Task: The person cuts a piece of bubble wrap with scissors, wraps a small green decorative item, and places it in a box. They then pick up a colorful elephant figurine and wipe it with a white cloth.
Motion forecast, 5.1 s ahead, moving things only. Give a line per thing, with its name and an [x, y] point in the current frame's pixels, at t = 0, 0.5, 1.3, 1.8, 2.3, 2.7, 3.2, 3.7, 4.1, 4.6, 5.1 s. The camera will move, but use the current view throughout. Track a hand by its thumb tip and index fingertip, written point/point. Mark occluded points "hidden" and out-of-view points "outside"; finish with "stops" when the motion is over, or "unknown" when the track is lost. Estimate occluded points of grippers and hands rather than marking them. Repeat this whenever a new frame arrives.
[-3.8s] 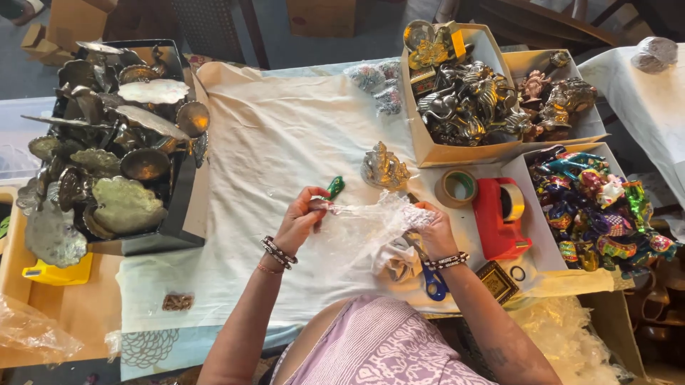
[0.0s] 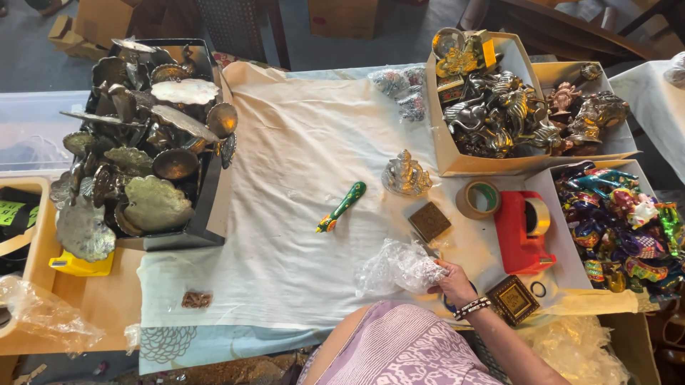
clear bubble wrap sheet: [396, 267] [398, 268] [399, 264] [395, 245] [396, 242] [357, 252] [362, 245] [372, 239] [372, 235] [374, 248] [371, 248]
crumpled white cloth: [422, 279] [422, 279] [422, 279] [422, 279] [422, 279] [415, 266] [438, 273] [471, 299] stops
right hand: [427, 272]/[422, 265] [426, 274]/[421, 267] [427, 261]/[422, 252] [422, 235]/[415, 228] [410, 242]/[407, 240] [431, 266]/[439, 247] [455, 269]/[460, 259] [390, 255]/[387, 252] [420, 230]/[424, 225] [422, 235]/[397, 227] [420, 249]/[413, 236]

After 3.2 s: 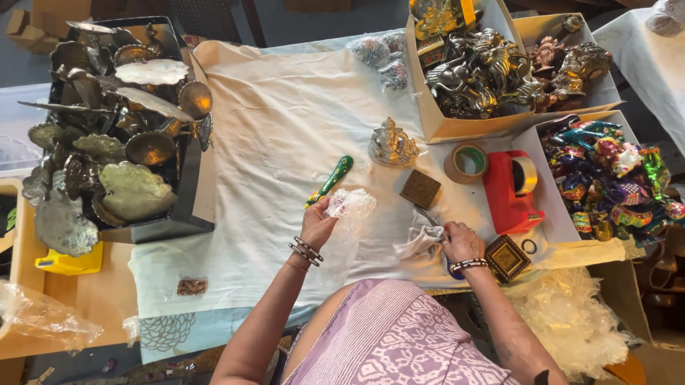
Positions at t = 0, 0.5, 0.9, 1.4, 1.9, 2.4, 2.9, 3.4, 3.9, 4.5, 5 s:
clear bubble wrap sheet: [347, 219] [356, 212] [356, 208] [359, 220] [356, 220] [367, 221] [365, 209] [357, 208] [354, 214] [363, 212] [373, 220]
blue-handled scissors: [452, 264] [452, 264] [452, 264] [452, 264] [452, 264] [452, 264] [452, 264] [455, 236] [451, 251] [456, 250] [427, 242]
crumpled white cloth: [420, 236] [433, 242] stops
left hand: [340, 216]/[344, 201] [349, 193]/[356, 189] [309, 182]/[316, 181] [319, 193]/[334, 201] [310, 193]/[327, 201] [352, 203]/[331, 169] [376, 215]/[371, 219] [366, 210]/[366, 215] [362, 209]/[360, 217] [371, 217]/[368, 223] [376, 228]/[371, 235]
right hand: [441, 235]/[446, 225] [376, 226]/[372, 224] [404, 199]/[407, 194] [403, 201]/[379, 196] [403, 217]/[396, 205] [403, 217]/[394, 203] [435, 232]/[435, 229] [444, 255]/[457, 238] [452, 270]/[454, 240] [451, 269]/[430, 245] [417, 275]/[400, 241]

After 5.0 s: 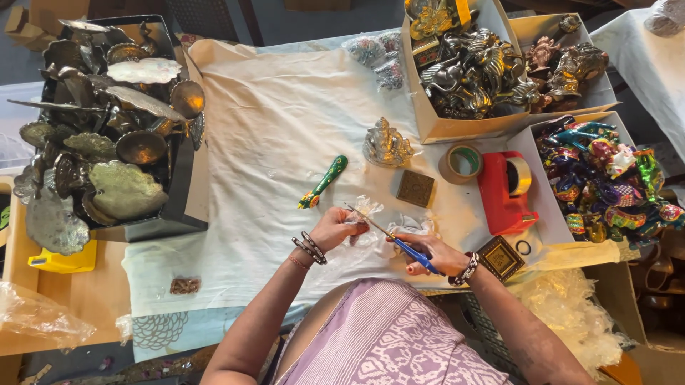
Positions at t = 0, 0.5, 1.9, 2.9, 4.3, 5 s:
clear bubble wrap sheet: [364, 219] [362, 223] [366, 238] [365, 236] [349, 232] [368, 234]
blue-handled scissors: [398, 242] [397, 242] [388, 248] [383, 242] [450, 237] [441, 239]
left hand: [367, 227]/[362, 234] [367, 230]/[369, 221] [374, 243]/[376, 236] [371, 235]/[366, 243] [349, 222]/[354, 212] [364, 234]/[376, 211]
right hand: [406, 274]/[391, 240] [404, 266]/[390, 243] [399, 272]/[383, 250] [388, 265]/[379, 252] [447, 257]/[461, 239] [381, 222]/[375, 223]

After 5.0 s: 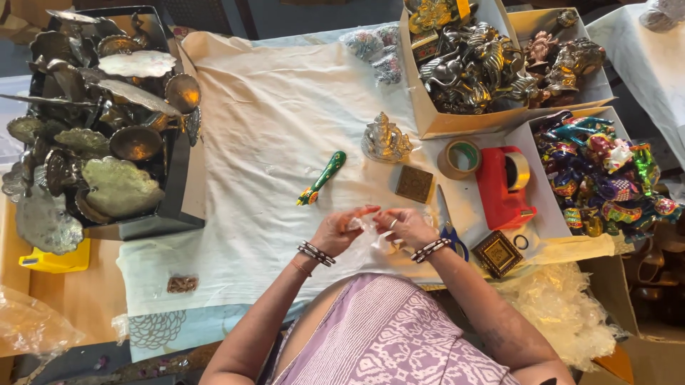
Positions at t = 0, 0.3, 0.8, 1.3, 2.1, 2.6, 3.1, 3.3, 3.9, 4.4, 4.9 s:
clear bubble wrap sheet: [368, 229] [369, 224] [355, 222] [346, 217] [316, 241] [311, 253] [309, 243] [314, 220] [307, 192] [306, 200] [305, 202]
green painted decorative item: [322, 179] [322, 179] [322, 179] [322, 179] [322, 179] [322, 179] [347, 191] [373, 206] [387, 208] [333, 190] [313, 206]
crumpled white cloth: [405, 242] [405, 242] [405, 242] [405, 242] [390, 235] [403, 229] stops
left hand: [364, 229]/[377, 206] [357, 225]/[364, 203] [360, 214]/[363, 217] [310, 192]/[308, 195] [344, 265]/[343, 232] [343, 267]/[342, 234] [335, 252]/[341, 232] [326, 223]/[328, 203] [336, 214]/[330, 190] [339, 234]/[331, 204] [321, 263]/[318, 235]
right hand: [381, 216]/[374, 217] [405, 207]/[407, 204] [356, 232]/[355, 195] [384, 206]/[385, 209] [392, 235]/[395, 218] [319, 211]/[314, 186] [370, 216]/[361, 216] [407, 231]/[398, 221] [416, 236]/[414, 220] [372, 217]/[372, 207] [349, 224]/[340, 212]

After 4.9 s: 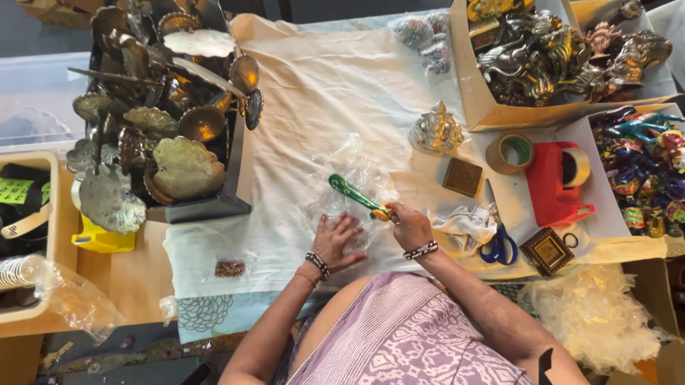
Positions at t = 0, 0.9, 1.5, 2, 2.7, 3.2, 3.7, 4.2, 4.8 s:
clear bubble wrap sheet: [348, 195] [352, 192] [356, 186] [354, 174] [357, 180] [351, 179] [355, 179] stops
left hand: [363, 256]/[359, 228] [371, 250]/[367, 236] [376, 211]/[372, 211] [389, 179]/[387, 178] [389, 234]/[385, 200] [397, 199]/[398, 195] [395, 178]/[398, 168] [383, 218]/[390, 205] [393, 220]/[394, 201]
right hand: [394, 218]/[386, 205] [402, 212]/[390, 205] [403, 212]/[390, 207] [403, 215]/[385, 202] [399, 213]/[401, 203] [396, 216]/[395, 204] [393, 209]/[400, 207] [392, 211]/[399, 205] [396, 219]/[398, 201]

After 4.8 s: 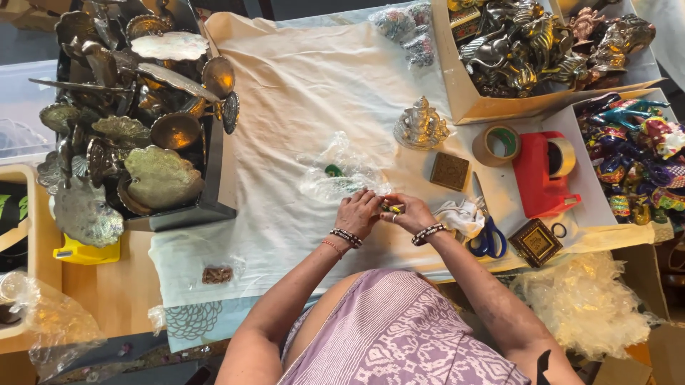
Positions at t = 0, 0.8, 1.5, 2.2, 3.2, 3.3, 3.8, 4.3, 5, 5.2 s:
clear bubble wrap sheet: [342, 176] [341, 179] [338, 177] [329, 186] [337, 198] [336, 198] [332, 198] [330, 212] [333, 211] [347, 210]
green painted decorative item: [359, 190] [351, 195] [350, 198] [354, 204] [348, 200] [347, 200] [349, 201] [354, 210] [372, 205] [376, 198]
left hand: [380, 217]/[380, 197] [375, 220]/[378, 201] [376, 219]/[376, 172] [354, 187]/[375, 167] [343, 226]/[342, 221] [345, 225]/[342, 221] [349, 216]/[346, 208] [369, 208]/[366, 207] [367, 214]/[366, 206] [367, 207]/[367, 199]
right hand: [383, 216]/[385, 197] [386, 201]/[391, 203] [391, 214]/[374, 208] [370, 211]/[369, 206] [367, 211]/[370, 202] [365, 214]/[371, 201] [371, 207]/[370, 202] [372, 214]/[372, 201] [384, 202]/[378, 198] [378, 209]/[375, 192]

